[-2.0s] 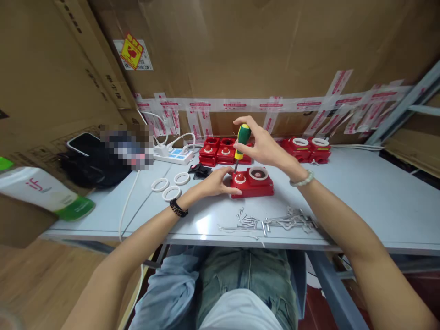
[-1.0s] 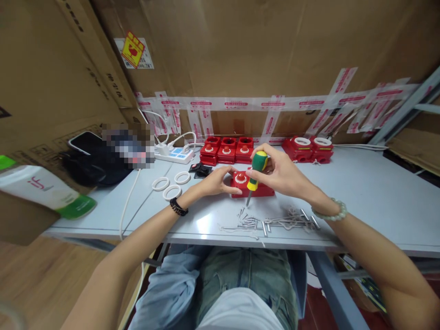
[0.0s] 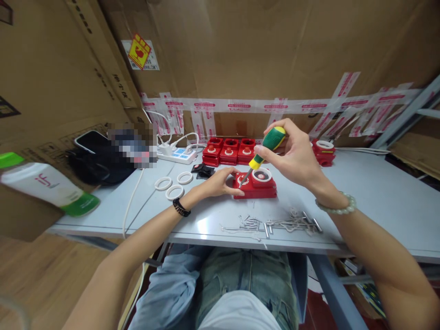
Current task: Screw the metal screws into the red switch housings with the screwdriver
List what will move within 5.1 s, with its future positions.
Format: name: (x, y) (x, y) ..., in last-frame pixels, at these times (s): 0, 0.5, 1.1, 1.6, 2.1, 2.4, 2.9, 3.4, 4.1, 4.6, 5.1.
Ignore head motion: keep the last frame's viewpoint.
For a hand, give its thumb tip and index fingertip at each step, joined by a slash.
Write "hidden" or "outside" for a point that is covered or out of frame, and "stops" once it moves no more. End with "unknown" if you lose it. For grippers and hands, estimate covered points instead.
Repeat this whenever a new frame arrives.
green and yellow screwdriver: (258, 159) (255, 160) (249, 164) (240, 163) (240, 161) (241, 160) (240, 162) (242, 164) stops
right hand: (253, 150)/(268, 136) (251, 151)/(263, 138) (242, 155)/(250, 142) (238, 158)/(231, 138) (234, 154)/(233, 134) (241, 152)/(232, 134) (235, 157)/(230, 137) (235, 156)/(235, 138) (236, 155)/(232, 141) (237, 151)/(239, 141) (235, 155)/(237, 142)

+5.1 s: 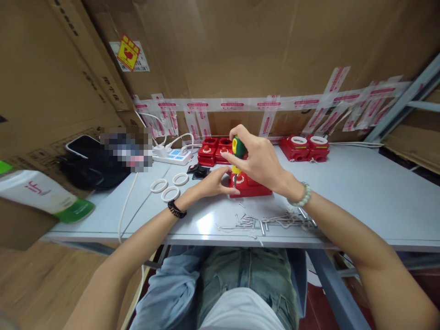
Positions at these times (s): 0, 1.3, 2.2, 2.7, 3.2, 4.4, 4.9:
green and yellow screwdriver: (236, 165) (238, 162) (238, 166) (266, 189) (293, 210) (302, 177) (298, 174)
red switch housing with white ring: (249, 184) (249, 184) (249, 184) (242, 182) (236, 181) stops
small metal hammer on a chain: hidden hidden hidden hidden hidden (293, 176) (290, 188)
left hand: (240, 193)/(237, 176) (239, 193)/(238, 174) (238, 193)/(237, 175) (229, 191)/(229, 175) (226, 195)/(227, 172) (228, 192)/(230, 168) (238, 183)/(240, 170)

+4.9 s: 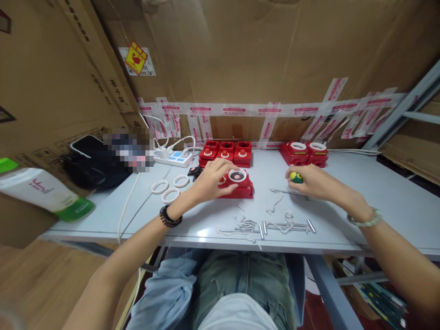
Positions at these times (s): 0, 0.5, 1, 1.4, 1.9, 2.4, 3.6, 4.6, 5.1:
green and yellow screwdriver: (296, 179) (325, 189) (326, 191) (328, 190) (327, 190) (323, 190) (288, 176) (280, 183) (280, 182)
small metal screw: hidden hidden (276, 190) (276, 188) (275, 189) (273, 188) (259, 182) (254, 189) hidden
left hand: (238, 186)/(240, 174) (273, 209)/(273, 213) (274, 190)/(274, 191) (275, 191)/(275, 188) (274, 190)/(274, 188) (274, 190)/(275, 187) (242, 189)/(240, 164) (244, 194)/(252, 181) (248, 194)/(254, 189)
right hand: (292, 182)/(290, 183) (328, 164)/(329, 172) (356, 175)/(351, 182) (361, 177)/(354, 183) (362, 180)/(357, 186) (345, 178)/(349, 183) (294, 164)/(298, 168) (286, 172)/(296, 181) (286, 170)/(296, 180)

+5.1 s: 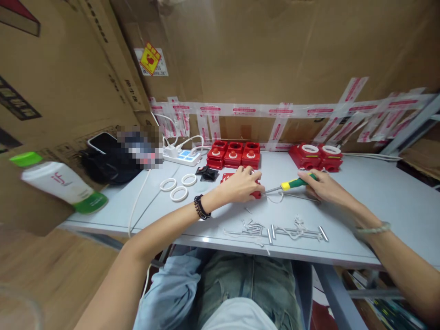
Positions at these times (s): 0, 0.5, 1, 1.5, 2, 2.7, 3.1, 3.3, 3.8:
green and yellow screwdriver: (289, 185) (288, 185) (287, 184) (288, 184) (300, 191) (318, 202) (330, 198) (326, 195) (323, 190)
red switch housing with white ring: (241, 185) (240, 185) (240, 185) (240, 185) (241, 185) (264, 182) (274, 186) stops
small metal hammer on a chain: (301, 195) (301, 195) (301, 195) (301, 195) (301, 195) (291, 183) (301, 178) (296, 173) (291, 166)
left hand: (255, 197)/(261, 191) (255, 196)/(259, 193) (255, 196)/(260, 192) (255, 196)/(260, 192) (255, 196)/(262, 193) (277, 194)/(284, 191) (286, 199)/(291, 198) (285, 199)/(292, 198) (282, 196)/(292, 189)

